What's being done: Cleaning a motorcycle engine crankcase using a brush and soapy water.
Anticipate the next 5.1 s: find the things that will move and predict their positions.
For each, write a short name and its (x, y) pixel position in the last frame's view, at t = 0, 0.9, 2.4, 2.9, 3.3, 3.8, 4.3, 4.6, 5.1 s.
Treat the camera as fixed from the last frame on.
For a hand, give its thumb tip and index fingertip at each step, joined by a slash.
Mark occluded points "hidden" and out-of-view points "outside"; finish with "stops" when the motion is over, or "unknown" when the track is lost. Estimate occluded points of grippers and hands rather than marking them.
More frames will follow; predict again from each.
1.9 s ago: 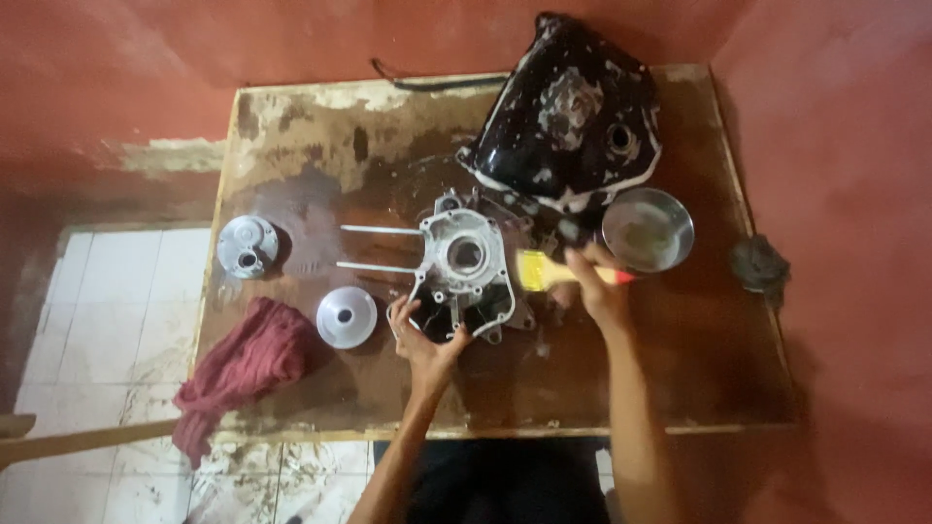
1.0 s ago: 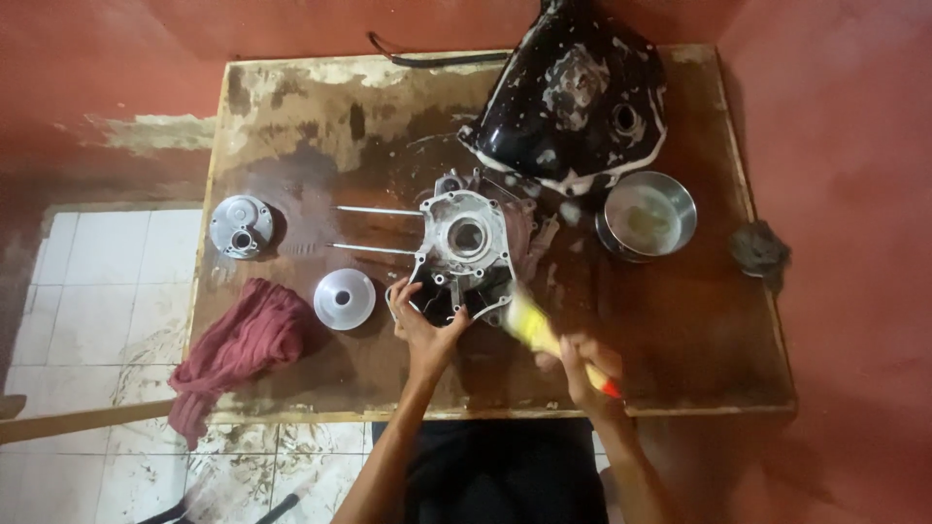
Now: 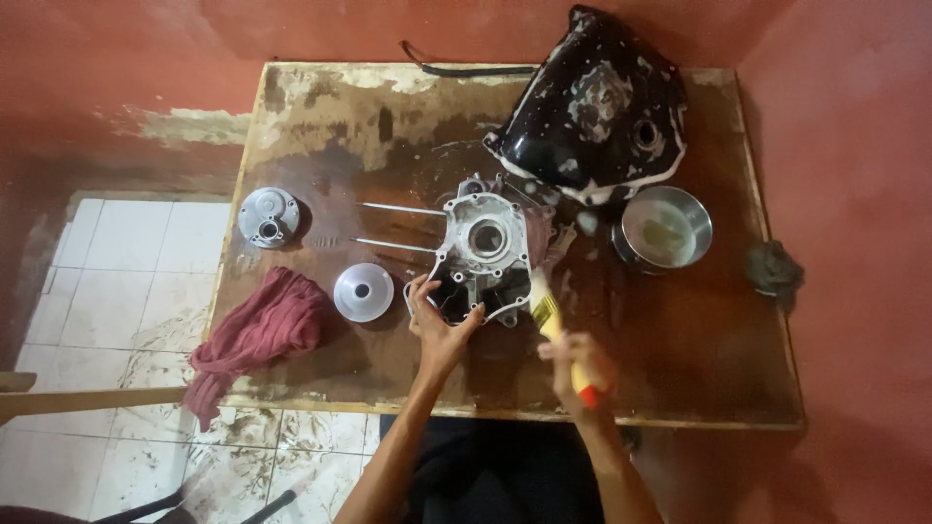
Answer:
yellow paintbrush with red tip: (556, 332) (577, 297) (597, 286) (591, 291) (604, 268) (594, 271) (589, 279) (573, 252) (590, 262)
right hand: (557, 345)/(555, 351) (593, 299)/(589, 302) (601, 280)/(598, 293) (597, 278)/(594, 294) (606, 267)/(602, 278) (592, 264)/(590, 274) (575, 270)/(580, 286) (567, 247)/(567, 260) (599, 258)/(595, 271)

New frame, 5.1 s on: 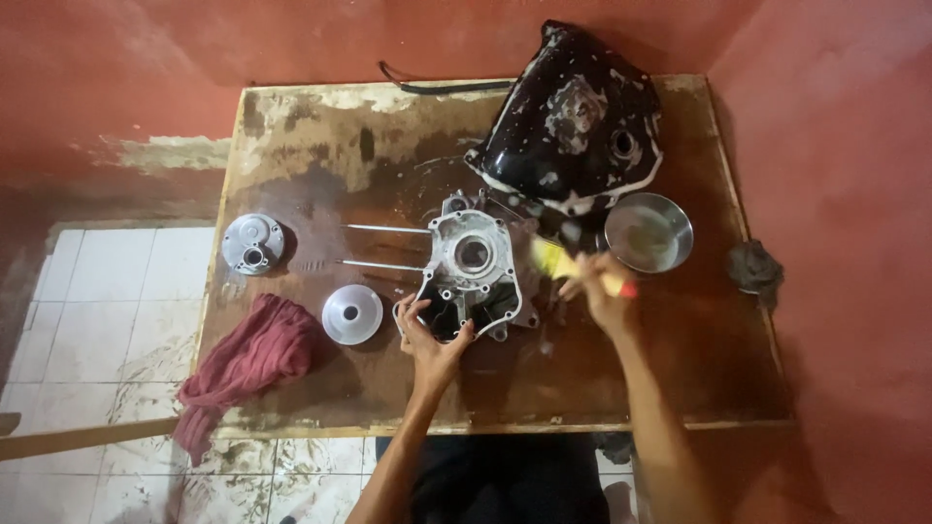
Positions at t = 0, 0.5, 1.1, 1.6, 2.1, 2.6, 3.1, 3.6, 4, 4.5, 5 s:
yellow paintbrush with red tip: (574, 268) (578, 303) (571, 344) (568, 341) (544, 355) (561, 334) (548, 329) (522, 320) (510, 258) (480, 246) (490, 307)
right hand: (583, 263)/(580, 276) (587, 298)/(583, 309) (578, 340)/(570, 351) (581, 338)/(571, 347) (553, 356)/(552, 359) (573, 327)/(562, 338) (567, 324)/(559, 337) (529, 296)/(526, 311) (504, 255)/(508, 265) (475, 236)/(488, 248) (491, 300)/(497, 318)

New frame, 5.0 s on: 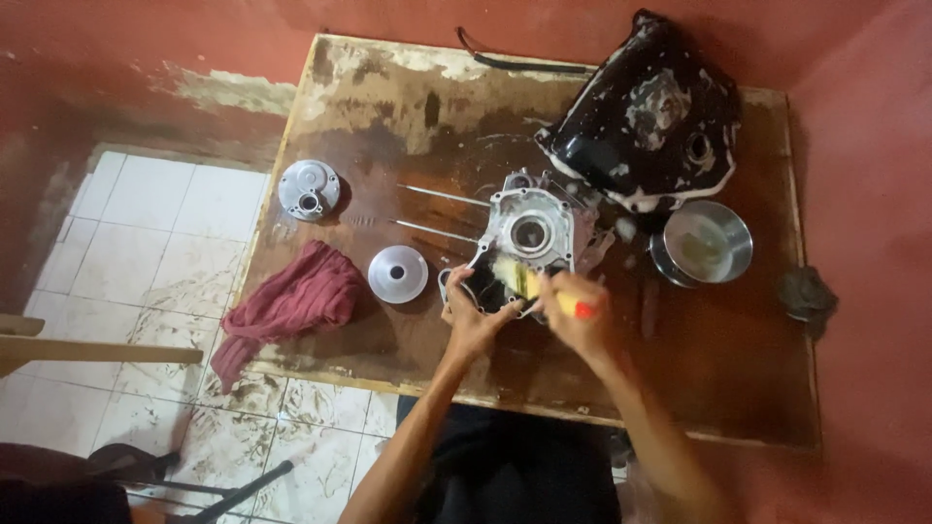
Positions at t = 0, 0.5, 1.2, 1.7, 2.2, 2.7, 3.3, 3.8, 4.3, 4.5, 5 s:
yellow paintbrush with red tip: (540, 288) (514, 296) (491, 312) (523, 271) (510, 278) (507, 284) (612, 274) (730, 265) (555, 285) (538, 293) (517, 289)
left hand: (513, 308)/(466, 269) (511, 304)/(462, 267) (506, 310)/(450, 274) (509, 304)/(445, 264) (506, 309)/(439, 262) (499, 304)/(436, 262) (501, 310)/(437, 265) (500, 306)/(437, 265) (492, 299)/(450, 260) (489, 301)/(457, 262) (488, 304)/(459, 266)
right hand: (543, 282)/(546, 301) (515, 291)/(520, 299) (491, 324)/(490, 331) (515, 278)/(511, 282) (504, 276)/(507, 285) (502, 281)/(508, 297) (622, 272)/(621, 284) (750, 249)/(740, 260) (548, 282)/(547, 299) (533, 287)/(535, 300) (514, 277)/(519, 287)

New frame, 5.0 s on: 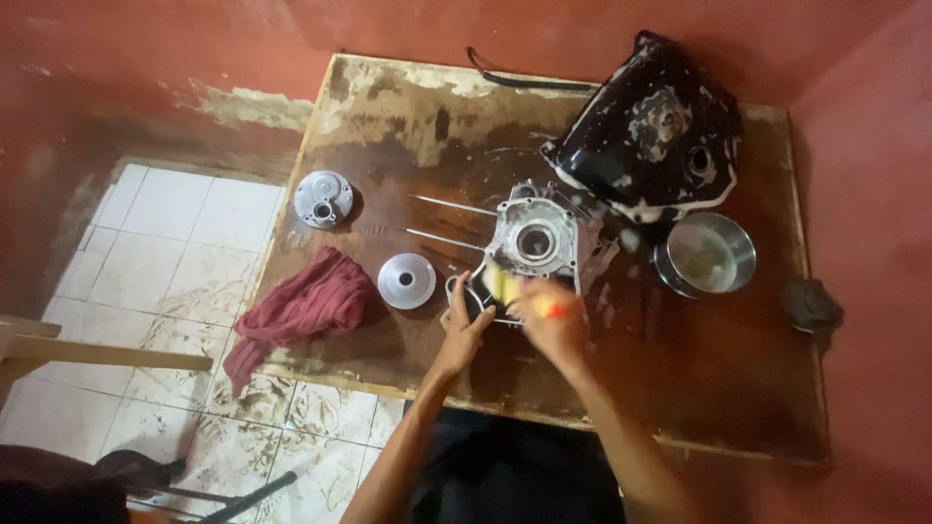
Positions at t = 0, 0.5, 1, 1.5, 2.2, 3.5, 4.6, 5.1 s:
yellow paintbrush with red tip: (521, 294) (530, 279) (537, 255) (543, 232) (555, 275) (746, 291) (637, 285) (630, 301)
left hand: (493, 310)/(466, 272) (491, 309)/(465, 273) (487, 311)/(462, 275) (484, 313)/(461, 278) (485, 312)/(461, 277) (483, 313)/(457, 276) (482, 311)/(457, 273) (504, 328)/(470, 276)
right hand: (519, 283)/(524, 293) (530, 267)/(531, 277) (529, 257)/(534, 266) (527, 246)/(526, 248) (553, 274)/(555, 278) (759, 271)/(758, 283) (645, 282)/(641, 294) (628, 296)/(621, 305)

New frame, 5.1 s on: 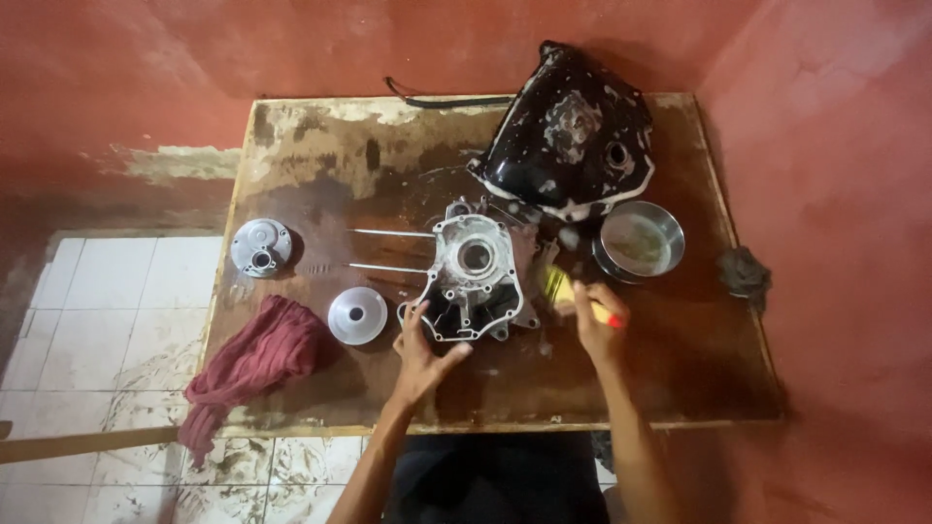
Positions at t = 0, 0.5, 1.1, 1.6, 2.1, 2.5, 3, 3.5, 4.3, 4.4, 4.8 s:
yellow paintbrush with red tip: (575, 295) (572, 301) (560, 303) (517, 349) (552, 319) (531, 335) (549, 317) (576, 306) (544, 330) (571, 311) (544, 344)
silver engine crankcase with two long studs: (470, 278) (466, 269) (465, 251) (467, 249) (467, 251) (468, 248) (468, 248) (469, 249) (468, 251) (469, 251) (472, 267)
left hand: (462, 343)/(421, 298) (464, 336)/(440, 318) (464, 310)/(451, 307) (464, 310)/(454, 304) (463, 308)/(451, 304) (463, 308)/(452, 303) (464, 309)/(453, 304) (464, 310)/(453, 303) (465, 311)/(453, 305) (466, 313)/(453, 307) (462, 329)/(450, 315)
right hand: (573, 291)/(568, 300) (584, 298)/(580, 310) (508, 357)/(511, 363) (508, 356)/(506, 363) (569, 314)/(558, 321) (525, 333)/(523, 344) (549, 327)/(546, 335) (566, 312)/(558, 318) (537, 339)/(533, 340) (579, 315)/(568, 318) (550, 343)/(547, 350)

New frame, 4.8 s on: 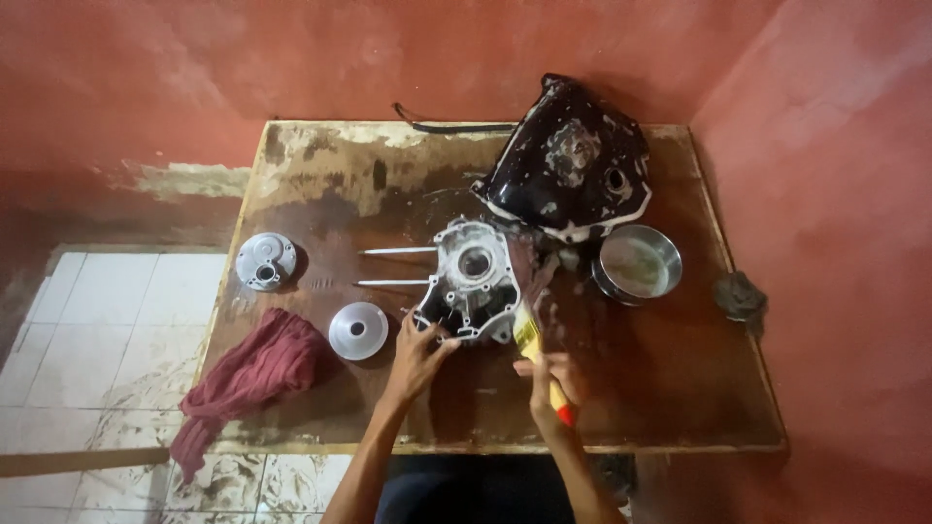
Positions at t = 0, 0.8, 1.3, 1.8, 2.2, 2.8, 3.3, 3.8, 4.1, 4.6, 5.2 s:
yellow paintbrush with red tip: (537, 358) (544, 361) (563, 350) (558, 358) (540, 358) (536, 370) (578, 345) (545, 361) (541, 362) (538, 364) (528, 374)
right hand: (543, 357)/(540, 364) (571, 355)/(561, 361) (570, 355)/(559, 359) (548, 367)/(544, 365) (563, 357)/(554, 359) (554, 361)/(546, 368) (579, 347)/(570, 356) (549, 359)/(542, 369) (542, 372)/(536, 374) (571, 358)/(565, 363) (560, 355)/(548, 363)

